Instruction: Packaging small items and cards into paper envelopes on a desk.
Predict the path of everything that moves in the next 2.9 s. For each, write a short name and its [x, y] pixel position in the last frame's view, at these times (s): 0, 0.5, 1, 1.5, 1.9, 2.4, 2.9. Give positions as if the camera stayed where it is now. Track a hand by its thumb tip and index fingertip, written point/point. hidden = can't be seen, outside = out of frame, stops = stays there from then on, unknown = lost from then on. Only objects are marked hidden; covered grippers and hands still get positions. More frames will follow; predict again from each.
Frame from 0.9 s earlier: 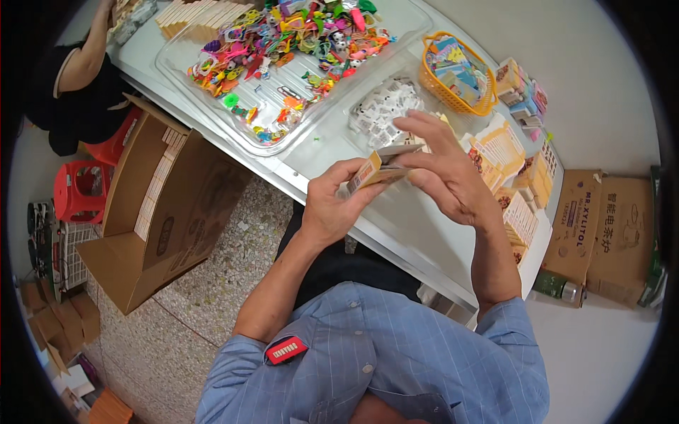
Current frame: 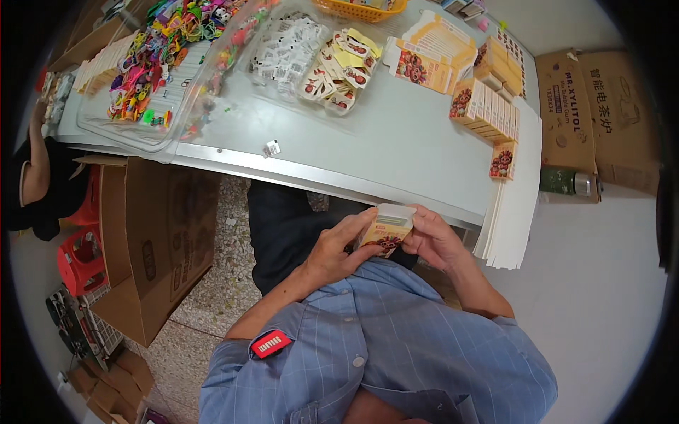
small yellow printed carton: [386, 231] [375, 246] [372, 246] [367, 248] [367, 249] [365, 251] [366, 238]
left hand: [379, 249]/[377, 211] [367, 253]/[370, 233] [361, 244]/[361, 237] [359, 236]/[363, 222] [362, 238]/[367, 226] [357, 242]/[362, 233] [355, 233]/[359, 224]
right hand: [414, 213]/[399, 213] [391, 222]/[381, 224] [382, 228]/[373, 221] [380, 239]/[375, 229] [381, 239]/[376, 229] [380, 239]/[373, 232] [377, 247]/[380, 217]

